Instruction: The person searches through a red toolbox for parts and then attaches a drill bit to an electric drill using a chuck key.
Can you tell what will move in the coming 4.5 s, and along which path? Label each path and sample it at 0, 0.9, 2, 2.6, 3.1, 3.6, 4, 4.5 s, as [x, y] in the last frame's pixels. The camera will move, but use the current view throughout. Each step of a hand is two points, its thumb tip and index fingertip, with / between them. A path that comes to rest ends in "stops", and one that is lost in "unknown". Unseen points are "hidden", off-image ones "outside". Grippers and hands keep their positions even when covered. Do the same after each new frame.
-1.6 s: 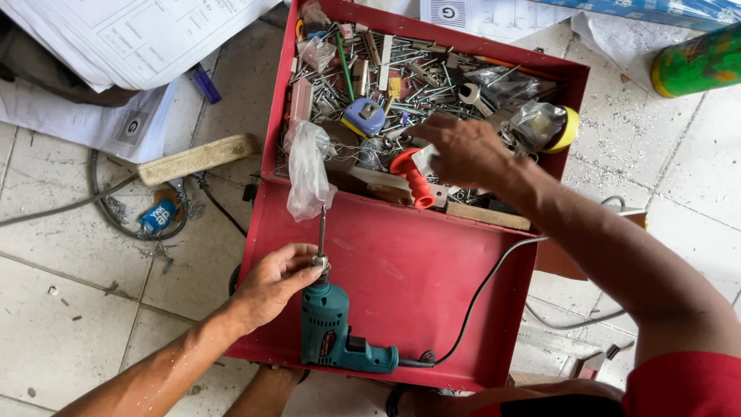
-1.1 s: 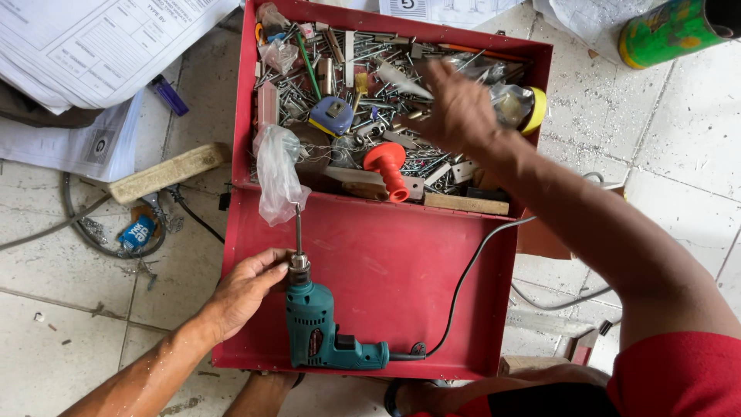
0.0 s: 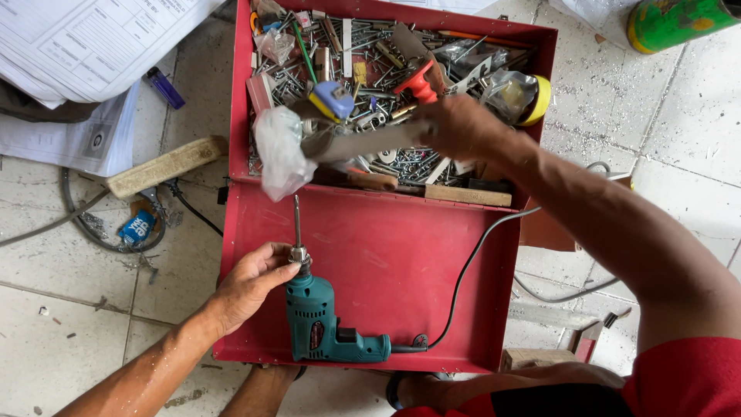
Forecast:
blue and yellow tape measure: [331, 101] [363, 62] stops
long flat metal blade: [368, 141] [390, 107] stops
small clear plastic bag: [507, 93] [507, 93] [507, 93] [497, 90] [431, 169] [424, 158] stops
long white blade packet: [469, 79] [469, 79] [469, 79] [469, 79] [469, 79] [472, 73] [436, 78] [433, 75]
crumpled white plastic bag: [282, 152] [296, 142] stops
right hand: [421, 147]/[408, 131] [422, 198]/[418, 183] [436, 168]/[423, 160] [500, 107]/[488, 105] [455, 154]/[432, 153] [492, 104]/[475, 110] [468, 154]/[458, 169] [449, 149]/[438, 145]

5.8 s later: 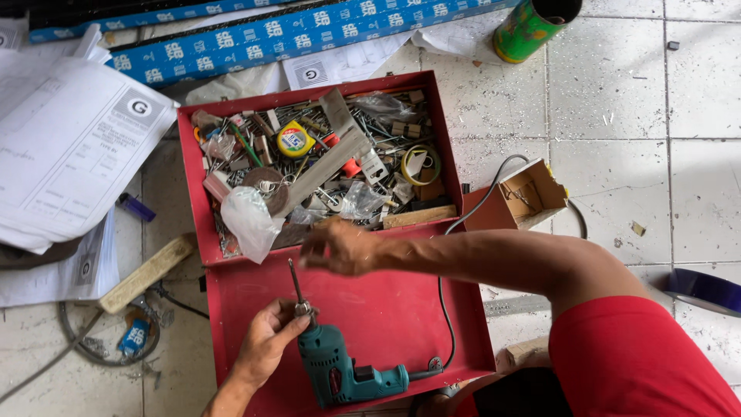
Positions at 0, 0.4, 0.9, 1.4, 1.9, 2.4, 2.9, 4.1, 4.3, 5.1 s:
teal electric drill: [325, 361] [324, 355] [327, 354] [330, 345] [330, 327] [330, 328] [331, 332] [333, 329] [335, 330] [349, 336]
small metal chuck key: hidden hidden hidden [371, 268] [354, 281] [348, 276] [343, 278] [346, 279] [346, 278] hidden
left hand: [308, 324]/[306, 316] [302, 320]/[308, 314] [308, 322]/[307, 307] [314, 306]/[319, 291] [321, 279]/[327, 265] [318, 280]/[328, 271] [318, 281]/[329, 278] [322, 276]/[334, 273] [327, 277]/[336, 280] [335, 278]/[348, 272]
right hand: [303, 264]/[308, 262] [397, 143]/[382, 133] [391, 192]/[375, 171] [367, 258]/[364, 267] [362, 265]/[359, 266] [354, 257]/[351, 258] [336, 289]/[342, 271] [348, 286]/[357, 281] [345, 285]/[356, 277] [320, 299]/[325, 285]

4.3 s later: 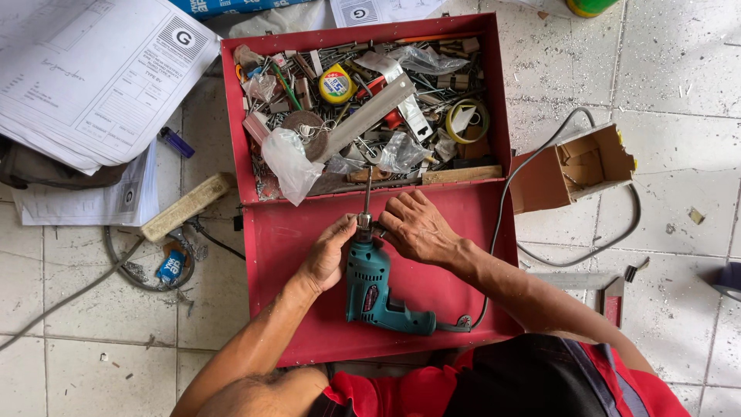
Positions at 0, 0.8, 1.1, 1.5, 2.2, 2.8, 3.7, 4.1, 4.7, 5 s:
small metal chuck key: [381, 232] hidden hidden hidden [391, 230] [389, 235] [403, 226] [408, 222] [398, 236] [390, 235]
left hand: [362, 228]/[371, 231] [370, 230]/[383, 227] [375, 223]/[385, 232] [376, 219]/[380, 222] [372, 222]/[383, 224] [373, 225]/[386, 231] [370, 223]/[370, 220] [378, 228]/[384, 226] [375, 229]/[387, 230] [378, 231]/[393, 242]
right hand: [379, 239]/[391, 232] [356, 246]/[361, 235] [366, 231]/[368, 221] [377, 237]/[388, 217] [393, 236]/[395, 238] [384, 258]/[385, 214] [382, 241]/[391, 233] [409, 235]/[412, 234] [399, 243]/[403, 238] [371, 271]/[368, 231]

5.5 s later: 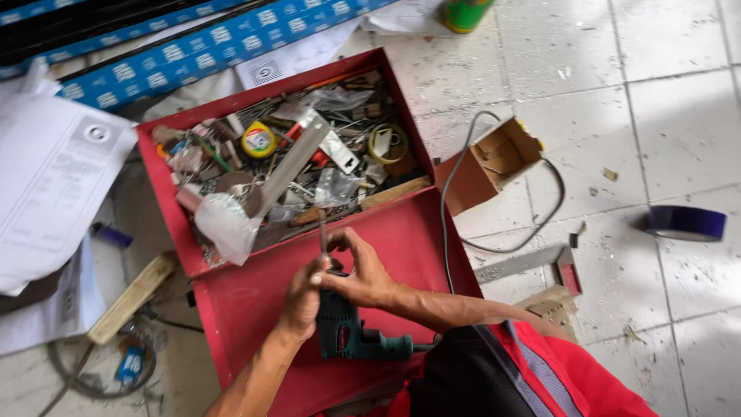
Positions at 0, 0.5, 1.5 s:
teal electric drill: [337, 320] [307, 320] [300, 368]
left hand: [328, 269]/[337, 278] [256, 258]/[289, 269] [220, 313]/[275, 317]
right hand: [316, 285]/[326, 263] [496, 170]/[493, 165] [437, 367]/[428, 361]

